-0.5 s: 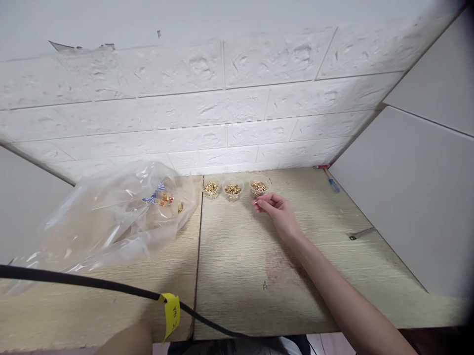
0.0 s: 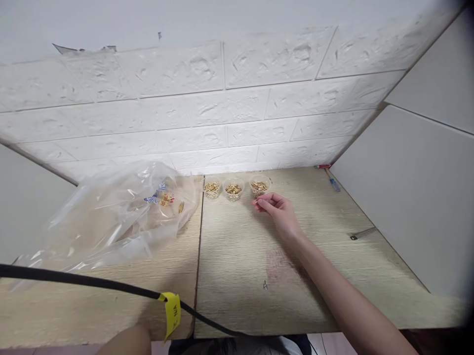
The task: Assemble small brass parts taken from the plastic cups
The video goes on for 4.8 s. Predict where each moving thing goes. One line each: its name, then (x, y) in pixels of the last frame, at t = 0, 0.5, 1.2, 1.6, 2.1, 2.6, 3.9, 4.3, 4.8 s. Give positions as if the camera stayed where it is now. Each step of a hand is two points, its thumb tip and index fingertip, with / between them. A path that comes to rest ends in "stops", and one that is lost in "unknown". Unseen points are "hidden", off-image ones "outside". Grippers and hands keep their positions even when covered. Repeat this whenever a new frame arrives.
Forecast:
small brass pin: (256, 200) (259, 199) (257, 199) (258, 198) (246, 209) stops
small brass sleeve: hidden hidden hidden (246, 198) (242, 210) stops
right hand: (257, 199)/(259, 201) (260, 198)/(260, 198) (260, 200)/(258, 198) (260, 200)/(258, 197) (247, 209)/(247, 209) stops

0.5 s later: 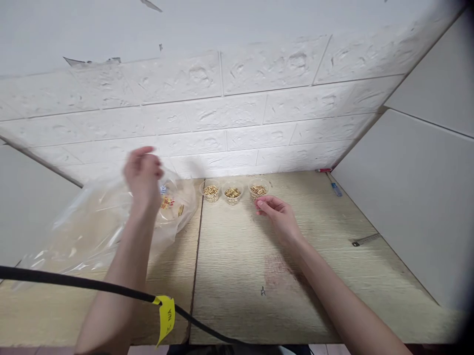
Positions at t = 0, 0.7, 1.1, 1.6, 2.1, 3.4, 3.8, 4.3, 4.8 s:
small brass pin: (257, 202) (255, 202) (256, 201) (244, 212) stops
small brass sleeve: hidden hidden (244, 201) (240, 213) stops
left hand: (173, 157)/(177, 152) (233, 190)/(234, 195) (243, 202)/(244, 201) (243, 217)/(240, 212) (243, 216)/(240, 214) (239, 212)/(236, 211) (240, 215)/(238, 214) stops
right hand: (257, 201)/(258, 201) (257, 204)/(255, 202) (257, 204)/(256, 201) (244, 212)/(245, 212) stops

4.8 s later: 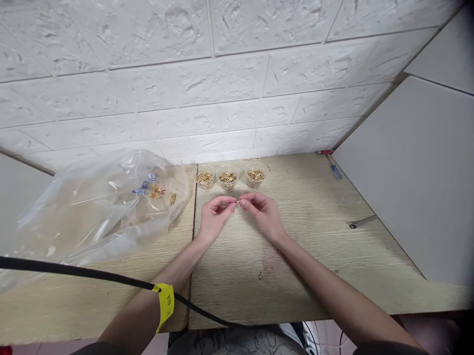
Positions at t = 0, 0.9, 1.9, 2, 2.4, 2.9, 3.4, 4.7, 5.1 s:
left hand: (238, 204)/(236, 201) (237, 206)/(233, 207) (237, 205)/(233, 205) (237, 205)/(232, 205) (234, 209)/(234, 211) (236, 209)/(234, 214) (238, 202)/(229, 203) unknown
right hand: (240, 200)/(239, 201) (238, 203)/(237, 207) (237, 201)/(237, 204) (237, 202)/(237, 205) (239, 206)/(238, 210) (241, 207)/(237, 212) (237, 204)/(235, 205) (238, 202)/(241, 206) (238, 203)/(240, 208)

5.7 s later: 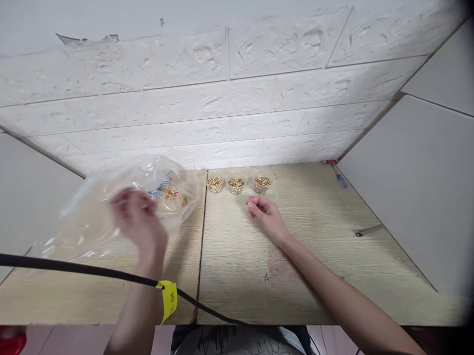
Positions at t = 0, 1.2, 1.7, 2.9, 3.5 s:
small brass pin: (247, 203) (246, 206) (245, 207) (246, 211) (244, 214)
left hand: (164, 191)/(164, 187) (244, 208)/(245, 206) (244, 209)/(242, 207) (245, 213)/(245, 209) (242, 215)/(236, 214)
right hand: (247, 202)/(248, 207) (245, 206)/(245, 209) (246, 208)/(245, 209) (249, 210)/(244, 214) (247, 213)/(243, 218)

